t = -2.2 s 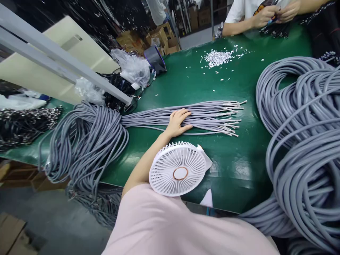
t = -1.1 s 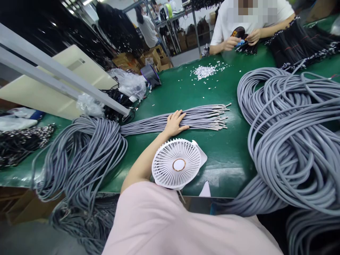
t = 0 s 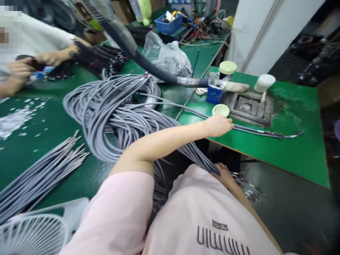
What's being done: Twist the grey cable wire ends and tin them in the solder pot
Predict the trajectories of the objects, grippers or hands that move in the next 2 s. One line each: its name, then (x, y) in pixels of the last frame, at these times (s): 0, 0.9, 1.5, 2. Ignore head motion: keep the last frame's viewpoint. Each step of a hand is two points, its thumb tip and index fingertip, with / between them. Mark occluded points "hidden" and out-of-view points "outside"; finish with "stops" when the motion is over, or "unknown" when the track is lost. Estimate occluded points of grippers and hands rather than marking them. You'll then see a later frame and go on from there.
left hand: (226, 128)/(227, 129) (235, 144)/(232, 146) (241, 136)/(233, 136) (235, 134)/(230, 136)
right hand: (213, 173)/(214, 165) (243, 148)/(233, 151) (234, 150)/(226, 154) (233, 149)/(226, 152)

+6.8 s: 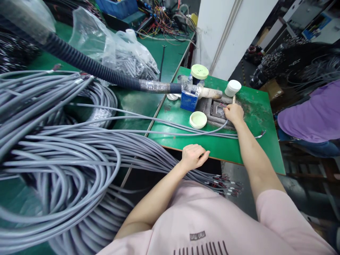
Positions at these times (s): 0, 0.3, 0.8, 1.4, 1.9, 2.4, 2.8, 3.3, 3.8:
grey cable with white sleeve and coloured wire ends: (221, 127) (226, 132) (227, 165) (219, 170) (220, 171) (219, 179) (214, 174) (215, 167) (248, 129)
left hand: (208, 152)/(203, 156) (208, 153)/(203, 157) (224, 150)/(221, 145) (225, 151)/(221, 149) (228, 160)/(227, 160) (234, 174)/(230, 172) (227, 164)/(221, 162) (222, 149)/(220, 149) (235, 194)/(240, 193)
right hand: (224, 108)/(225, 110) (230, 109)/(230, 115) (229, 140)/(229, 150) (222, 155)/(220, 144) (227, 159)/(224, 148) (232, 152)/(230, 154) (234, 148)/(232, 151) (232, 154)/(228, 148) (240, 116)/(235, 110)

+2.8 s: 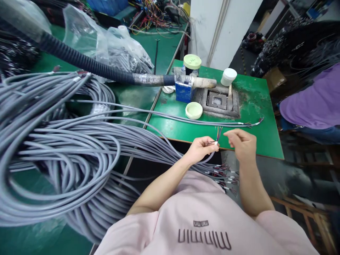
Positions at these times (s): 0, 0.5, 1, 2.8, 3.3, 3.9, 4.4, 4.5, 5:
grey cable with white sleeve and coloured wire ends: (209, 158) (210, 152) (239, 111) (211, 85) (210, 86) (232, 139) (221, 170) (220, 170) (215, 163)
left hand: (220, 148)/(216, 147) (216, 134)/(215, 135) (228, 174)/(233, 173) (212, 142)/(213, 140) (212, 141)/(213, 140) (227, 196)/(240, 201) (219, 141)/(217, 143) stops
right hand: (227, 132)/(226, 135) (226, 139)/(221, 133) (230, 99)/(225, 94) (224, 82)/(224, 90) (222, 85)/(222, 91) (233, 130)/(230, 123) (224, 166)/(217, 166) (223, 168)/(216, 168) (221, 161)/(224, 144)

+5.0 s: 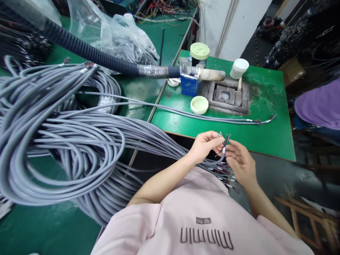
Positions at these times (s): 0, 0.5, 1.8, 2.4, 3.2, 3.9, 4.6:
grey cable with white sleeve and coloured wire ends: (219, 161) (219, 163) (232, 142) (232, 112) (233, 113) (241, 151) (238, 158)
left hand: (226, 139)/(220, 141) (222, 138)/(219, 139) (226, 140)/(226, 138) (213, 135)/(216, 134) (213, 136)/(216, 135) (246, 155)/(243, 162) (247, 166)/(240, 172)
right hand: (226, 159)/(230, 142) (215, 151)/(220, 137) (237, 118)/(238, 120) (231, 94)/(231, 89) (230, 96)/(229, 89) (245, 125)/(236, 120) (254, 137)/(252, 142)

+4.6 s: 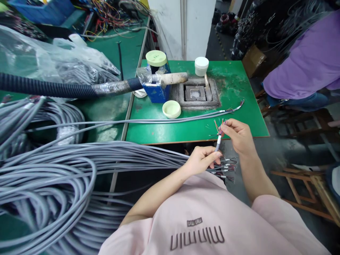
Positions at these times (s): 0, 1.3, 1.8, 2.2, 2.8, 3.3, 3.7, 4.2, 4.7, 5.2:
grey cable with white sleeve and coloured wire ends: (217, 149) (199, 158) hidden hidden hidden hidden hidden hidden hidden hidden
grey cable with white sleeve and coloured wire ends: (218, 115) (215, 115) (222, 154) (210, 153) (209, 153) (207, 150) (205, 148) (207, 149) (205, 151) (201, 134)
left hand: (222, 153)/(221, 160) (213, 118)/(210, 115) (211, 146)/(209, 148) (199, 132)/(200, 136) (199, 132)/(197, 137) (199, 132)/(198, 131) (198, 131)/(198, 130) (198, 131)/(196, 133) (202, 137)/(201, 137) (186, 122)/(185, 122)
right hand: (221, 126)/(222, 131) (214, 146)/(209, 145) (220, 146)/(215, 145) (210, 151)/(205, 151) (208, 147)/(204, 150) (207, 146)/(203, 146) (205, 145)/(201, 146) (204, 142)/(202, 146) (201, 131)/(203, 141) (179, 105)/(184, 112)

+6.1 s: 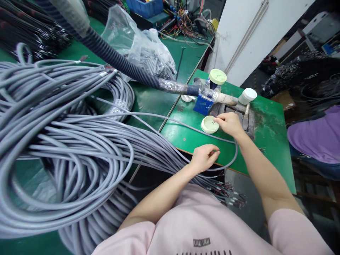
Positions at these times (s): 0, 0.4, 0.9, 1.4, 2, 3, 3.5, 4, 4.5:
grey cable with white sleeve and coloured wire ends: (236, 152) (244, 148) (241, 147) (241, 148) (249, 163) (234, 183) (230, 190) (226, 188) (225, 185)
left hand: (219, 152)/(219, 152) (220, 152)/(220, 150) (219, 150)/(219, 150) (219, 150)/(219, 150) (225, 149)/(224, 148) (236, 166)/(234, 169) (239, 183)/(235, 181) (237, 180)/(231, 178) (236, 178)/(229, 175)
right hand: (215, 119)/(216, 124) (243, 115)/(242, 120) (239, 116)/(238, 120) (237, 117)/(238, 120) (247, 133)/(243, 136) (236, 165)/(233, 154) (233, 160)/(234, 167) (258, 154)/(256, 162) (236, 161)/(237, 168)

